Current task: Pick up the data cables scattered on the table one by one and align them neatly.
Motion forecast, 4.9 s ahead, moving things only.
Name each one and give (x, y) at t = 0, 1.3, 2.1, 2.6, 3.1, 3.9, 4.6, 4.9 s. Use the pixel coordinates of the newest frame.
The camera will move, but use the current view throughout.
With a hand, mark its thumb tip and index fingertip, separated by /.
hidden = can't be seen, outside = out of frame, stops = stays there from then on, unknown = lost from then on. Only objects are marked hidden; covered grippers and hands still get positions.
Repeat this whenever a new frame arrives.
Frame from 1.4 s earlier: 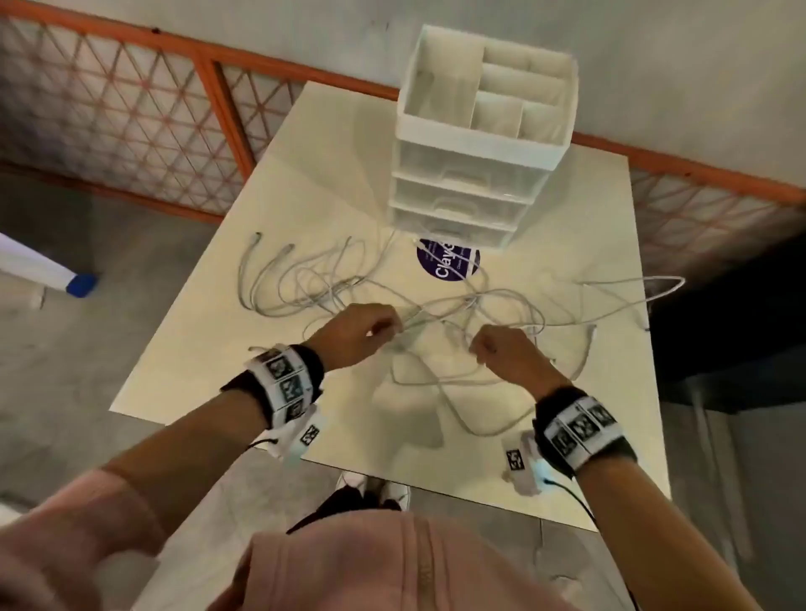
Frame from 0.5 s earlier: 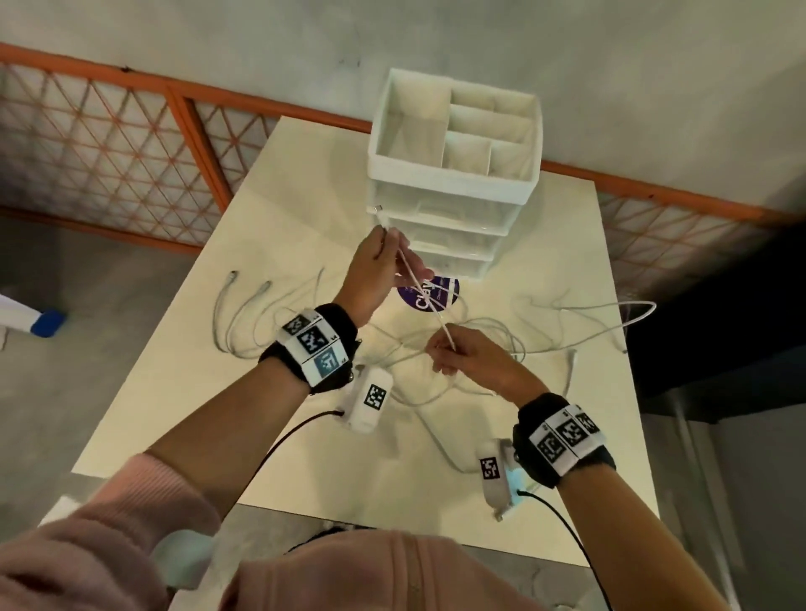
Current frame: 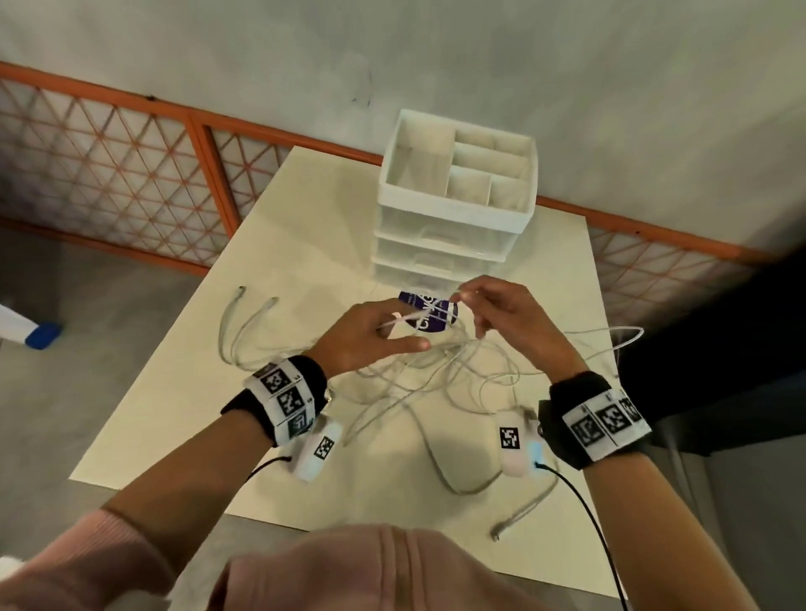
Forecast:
bunch of white data cables: (441, 350) (453, 355) (453, 413) (449, 422) (449, 413) (423, 380) (451, 363) (455, 353)
left hand: (424, 336)/(420, 327) (414, 302)/(406, 317) (397, 430)/(382, 421) (399, 429)/(384, 422) (425, 431)/(416, 403) (431, 296)/(440, 345) (418, 344)/(405, 346) (376, 272)/(369, 277)
right hand: (462, 293)/(455, 300) (458, 312)/(457, 322) (544, 435)/(530, 393) (519, 517)/(518, 509) (492, 433)/(499, 431) (382, 400)/(380, 363) (447, 319)/(461, 322) (464, 344)/(480, 343)

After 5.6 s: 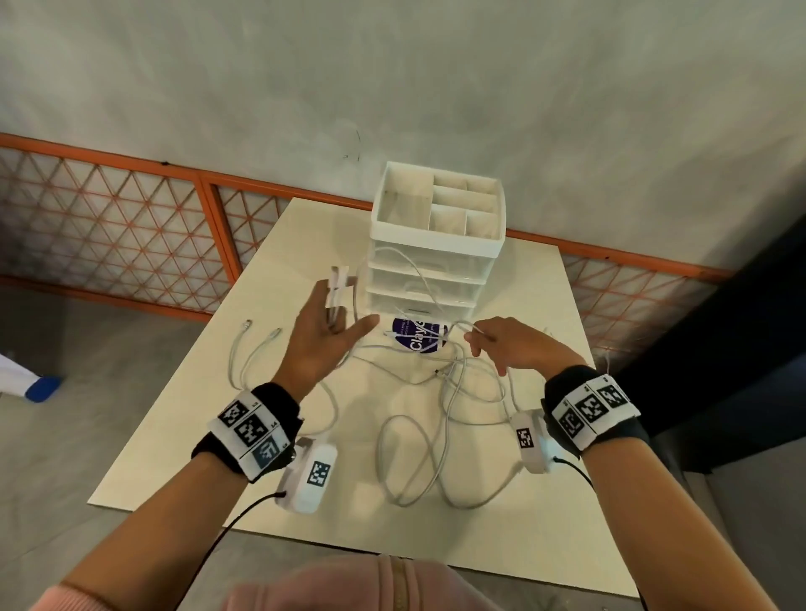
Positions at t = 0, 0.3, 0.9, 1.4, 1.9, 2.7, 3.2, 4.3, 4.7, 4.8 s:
bunch of white data cables: (441, 353) (441, 370) (453, 355) (448, 358) (441, 345) (457, 389) (437, 455) (411, 399) (395, 385) (386, 369)
left hand: (374, 316)/(355, 286) (425, 338)/(429, 316) (380, 272)/(376, 280) (392, 264)/(382, 283) (375, 245)/(372, 264) (405, 342)/(353, 353) (405, 466)/(373, 447) (402, 320)/(402, 349) (384, 289)/(399, 323) (377, 274)/(391, 310)
right hand: (466, 331)/(476, 355) (427, 332)/(439, 356) (478, 299)/(478, 347) (485, 349)/(476, 352) (439, 364)/(444, 378) (516, 445)/(533, 436) (497, 470)/(517, 494) (406, 336)/(418, 338) (369, 374)/(383, 329) (356, 391)/(353, 358)

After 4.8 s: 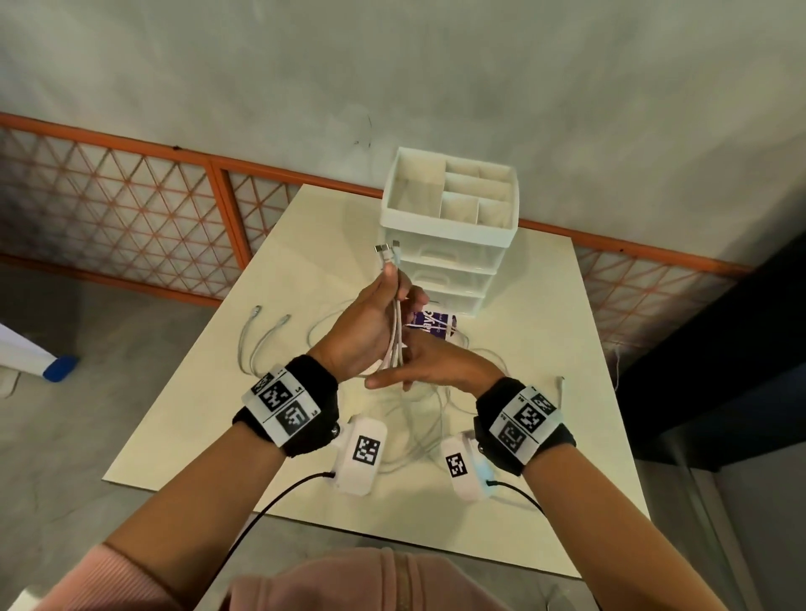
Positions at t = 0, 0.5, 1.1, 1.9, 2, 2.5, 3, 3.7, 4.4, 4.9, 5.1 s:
bunch of white data cables: (395, 359) (421, 348) (433, 321) (432, 350) (428, 349) (406, 307) (427, 308) (425, 432) (407, 402) (408, 374) (401, 343)
left hand: (389, 263)/(402, 299) (395, 301)/(373, 307) (338, 271)/(326, 297) (425, 318)/(434, 314) (425, 310)/(432, 313) (365, 254)/(356, 280) (371, 325)/(361, 339) (363, 430)/(356, 429) (409, 355)/(393, 354) (403, 294)/(400, 316) (406, 269)/(417, 290)
right hand: (365, 379)/(363, 347) (431, 346)/(450, 343) (458, 354)/(484, 358) (430, 280)/(428, 308) (432, 284)/(435, 314) (493, 303)/(509, 326) (519, 284)/(544, 297) (488, 445)/(504, 456) (440, 333)/(440, 338) (393, 339)/(402, 330) (370, 361)/(370, 322)

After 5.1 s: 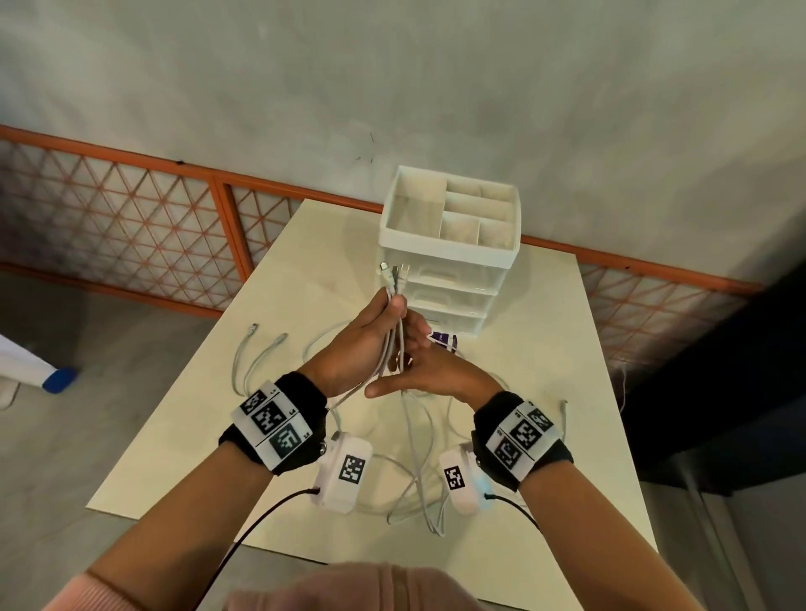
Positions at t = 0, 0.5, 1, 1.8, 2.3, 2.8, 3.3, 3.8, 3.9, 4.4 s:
bunch of white data cables: (397, 372) (379, 346) (392, 348) (415, 311) (412, 365) (414, 283) (443, 377) (438, 449) (432, 448) (405, 422)
left hand: (402, 296)/(413, 318) (386, 268)/(388, 294) (390, 296)/(361, 309) (324, 341)/(312, 334) (408, 305)/(402, 314) (346, 276)/(339, 286) (363, 369)/(368, 356) (374, 452)/(375, 447) (365, 456)/(374, 444) (363, 401)/(354, 392)
right hand: (364, 391)/(366, 348) (340, 372)/(341, 352) (412, 352)/(427, 342) (489, 290)/(496, 325) (429, 276)/(435, 318) (493, 336)/(506, 358) (529, 365)/(524, 404) (486, 494)/(502, 516) (489, 478)/(497, 477) (481, 396)/(461, 394)

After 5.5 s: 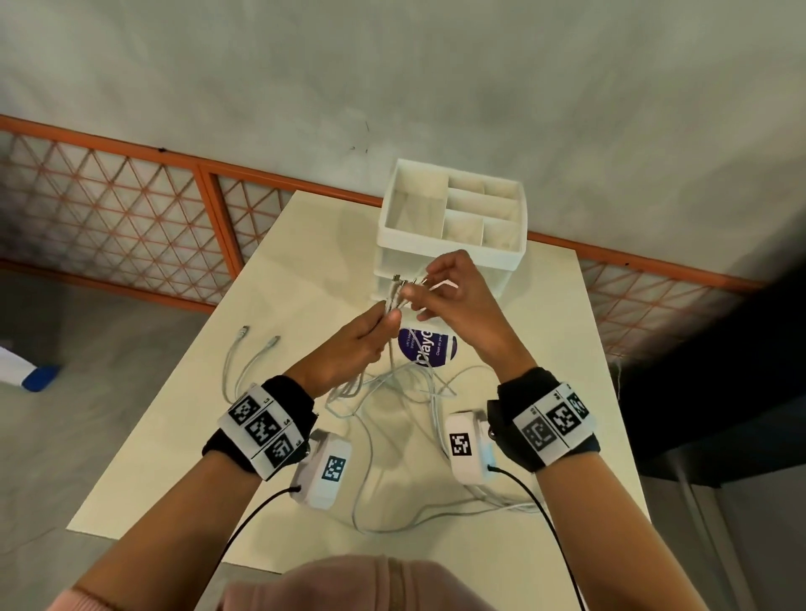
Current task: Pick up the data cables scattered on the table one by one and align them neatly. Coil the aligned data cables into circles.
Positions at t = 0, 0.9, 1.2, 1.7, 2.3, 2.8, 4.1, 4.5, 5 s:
bunch of white data cables: (397, 384) (392, 350) (402, 304) (405, 282) (399, 360) (399, 307) (366, 429) (355, 460) (360, 417)
left hand: (402, 309)/(404, 332) (390, 336)/(362, 324) (382, 306)/(366, 320) (314, 277)/(306, 301) (409, 336)/(406, 310) (353, 255)/(353, 277) (288, 422)/(293, 417) (281, 474)/(280, 461) (351, 348)/(323, 361)
right hand: (401, 293)/(425, 272) (407, 346)/(429, 353) (410, 316)/(426, 308) (450, 318)/(461, 331) (411, 280)/(411, 322) (411, 367)/(436, 371) (415, 449)/(414, 448) (372, 442)/(375, 446) (394, 333)/(398, 336)

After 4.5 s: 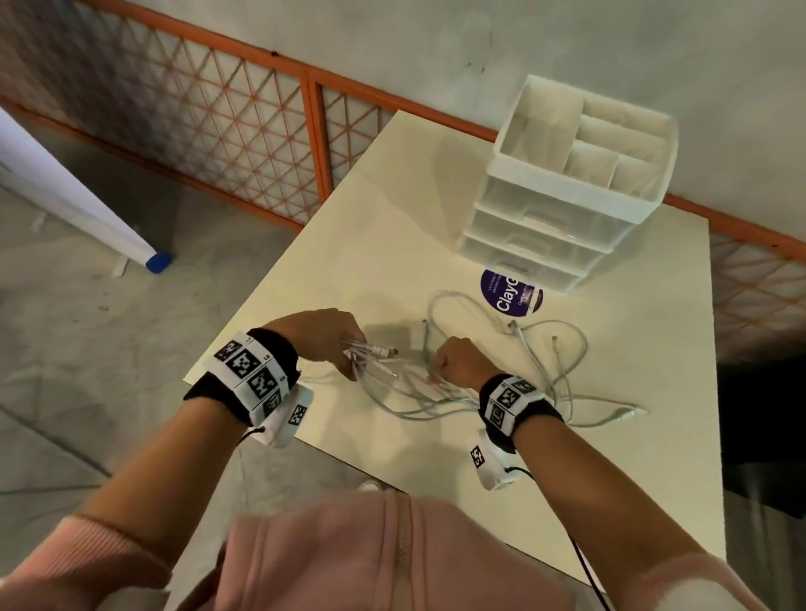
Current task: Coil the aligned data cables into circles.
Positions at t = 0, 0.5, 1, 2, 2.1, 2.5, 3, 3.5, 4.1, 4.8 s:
bunch of white data cables: (422, 384) (440, 343) (474, 338) (490, 334) (491, 333) (498, 341) (510, 343) (502, 333) (519, 325) (542, 316)
left hand: (357, 379)/(358, 367) (445, 272)/(415, 281) (493, 249)/(481, 270) (517, 244)/(513, 269) (518, 245)/(521, 268) (531, 259)/(525, 278) (552, 269)/(536, 287) (545, 233)/(519, 252) (495, 207)/(490, 218) (541, 210)/(514, 251)
right hand: (438, 373)/(440, 377) (488, 267)/(492, 270) (509, 259)/(499, 271) (539, 235)/(535, 221) (538, 236)/(533, 224) (539, 239)/(537, 224) (560, 231)/(555, 230) (499, 298)/(509, 262) (523, 268)/(533, 297) (566, 210)/(574, 277)

